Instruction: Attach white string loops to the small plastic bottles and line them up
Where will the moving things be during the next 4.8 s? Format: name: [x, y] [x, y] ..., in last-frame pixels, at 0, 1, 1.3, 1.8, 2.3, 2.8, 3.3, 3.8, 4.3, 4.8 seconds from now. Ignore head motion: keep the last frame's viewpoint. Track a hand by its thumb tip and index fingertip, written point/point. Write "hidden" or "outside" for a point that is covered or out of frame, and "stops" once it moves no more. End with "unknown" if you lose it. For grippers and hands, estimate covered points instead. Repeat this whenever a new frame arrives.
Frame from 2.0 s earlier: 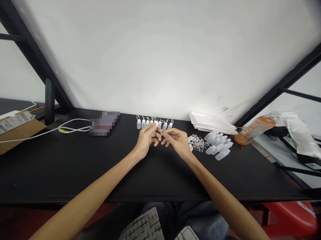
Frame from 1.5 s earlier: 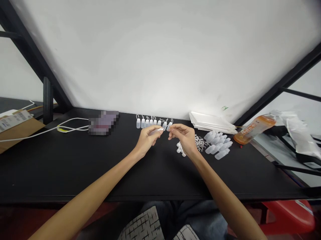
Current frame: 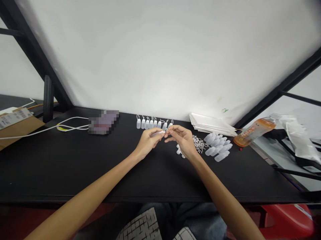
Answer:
small plastic bottle with white cap and string loop: [159, 133] [159, 135] [161, 133] [165, 134] [179, 129] [174, 129] stops
left hand: [165, 133]/[166, 135] [164, 135]/[164, 137] [166, 134]/[166, 135] [168, 138]/[169, 131] [164, 142]/[166, 142] [167, 144]/[166, 147] [167, 145]/[166, 148] [165, 144]/[164, 147] [161, 140]/[161, 144] [162, 140]/[161, 144]
right hand: [171, 130]/[168, 131] [165, 134]/[164, 134] [168, 131]/[165, 131] [173, 128]/[173, 127] [186, 123]/[183, 123] [179, 123]/[176, 122] [178, 122]/[175, 122] [179, 122]/[177, 121] [211, 127]/[211, 127] [207, 129]/[210, 132]

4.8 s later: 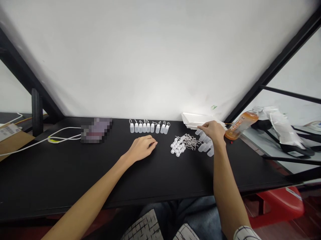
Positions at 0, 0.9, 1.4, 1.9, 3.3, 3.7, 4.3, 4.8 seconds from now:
small translucent plastic bottle: [200, 131] [154, 140] [153, 142] [153, 142] [154, 143] [154, 139] [149, 136] [153, 140]
white string loop: hidden hidden hidden [181, 138] [180, 130] [169, 130] [157, 138] [158, 137]
left hand: [156, 142]/[156, 145] [156, 140]/[158, 140] [155, 141]/[155, 144] [156, 141]/[156, 144] [156, 142]/[156, 145] [158, 139]/[159, 141] [156, 135]/[155, 138] [155, 142]/[159, 133]
right hand: [199, 127]/[202, 129] [162, 134]/[160, 134] [187, 135]/[184, 136] [183, 136]/[181, 137] [182, 128]/[182, 129] [169, 129]/[171, 129] [157, 137]/[157, 137] [158, 137]/[157, 135]

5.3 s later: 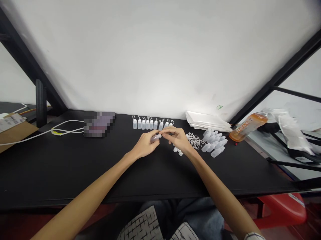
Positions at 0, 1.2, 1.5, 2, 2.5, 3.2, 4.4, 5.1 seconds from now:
left hand: [158, 140]/[163, 135] [162, 132]/[161, 132] [161, 131]/[160, 134] [162, 133]/[158, 138] [157, 139]/[160, 140] [159, 131]/[160, 137] [160, 137]/[163, 131] [160, 136]/[164, 131]
right hand: [161, 134]/[159, 134] [163, 135]/[158, 130] [163, 133]/[159, 131] [161, 139]/[159, 135] [159, 141]/[157, 142] [162, 135]/[160, 135] [162, 135]/[162, 133] [164, 134]/[164, 132]

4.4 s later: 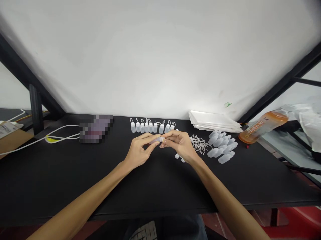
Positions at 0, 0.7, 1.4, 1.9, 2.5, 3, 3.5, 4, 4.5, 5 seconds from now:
left hand: [159, 142]/[162, 136] [159, 142]/[164, 136] [159, 143]/[162, 137] [159, 144]/[163, 139] [158, 143]/[164, 140] [159, 144]/[162, 140] [159, 140]/[162, 143] [157, 137]/[156, 148] [159, 139]/[162, 139] [159, 141]/[163, 139]
right hand: [161, 141]/[161, 139] [163, 140]/[163, 138] [161, 141]/[157, 139] [161, 145]/[159, 143] [160, 145]/[160, 143] [160, 144]/[159, 143] [161, 146]/[159, 145] [160, 144]/[159, 146] [160, 143]/[156, 144] [160, 143]/[155, 143]

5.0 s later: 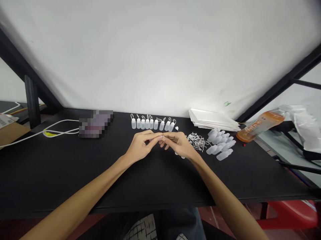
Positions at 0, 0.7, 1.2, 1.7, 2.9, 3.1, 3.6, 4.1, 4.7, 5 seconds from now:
small translucent plastic bottle: [159, 139] [153, 132] [150, 130] [155, 137] [155, 140] stops
small white bottle cap: [177, 128] [177, 128] [177, 128] [177, 128] [162, 138] [161, 139] [159, 139] [158, 140] [157, 140] [160, 139]
white string loop: hidden [163, 131] [156, 147] hidden hidden hidden hidden hidden hidden hidden
left hand: [160, 138]/[164, 135] [157, 131]/[158, 132] [153, 126]/[156, 130] [157, 132]/[156, 137] [157, 132]/[155, 140] [156, 132]/[154, 140] [154, 133]/[153, 140] [155, 133]/[153, 141] [156, 133]/[154, 140] [157, 134]/[157, 139]
right hand: [161, 139]/[156, 139] [169, 133]/[166, 133] [158, 145]/[154, 146] [177, 129]/[178, 129] [163, 139]/[157, 138] [162, 139]/[156, 137] [159, 141]/[158, 137] [158, 137]/[162, 147] [158, 138]/[157, 143] [160, 136]/[158, 139]

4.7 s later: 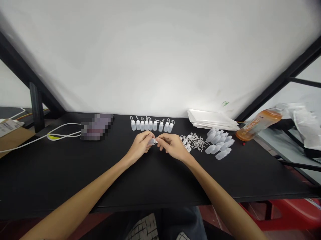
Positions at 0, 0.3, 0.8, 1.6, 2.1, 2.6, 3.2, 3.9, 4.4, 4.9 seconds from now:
small translucent plastic bottle: [152, 141] [154, 142] [156, 140] [156, 140] [159, 141] [157, 143] [156, 143] [158, 138] [148, 132] [150, 130]
small white bottle cap: [156, 141] [158, 140] [159, 139] [160, 138] [161, 140] [161, 141] [161, 140] [161, 135] [148, 125] [151, 126]
left hand: [155, 134]/[153, 141] [156, 135]/[155, 140] [154, 139]/[157, 137] [160, 141]/[162, 145] [159, 143]/[160, 142] [162, 144]/[161, 148] [162, 143]/[160, 149] [162, 139]/[163, 140] [152, 131]/[152, 131] [155, 131]/[157, 132]
right hand: [157, 139]/[156, 144] [158, 137]/[157, 140] [159, 135]/[161, 144] [162, 136]/[163, 141] [162, 133]/[170, 145] [162, 135]/[170, 145] [161, 134]/[168, 146] [167, 129]/[167, 142] [156, 139]/[156, 141] [163, 133]/[163, 134]

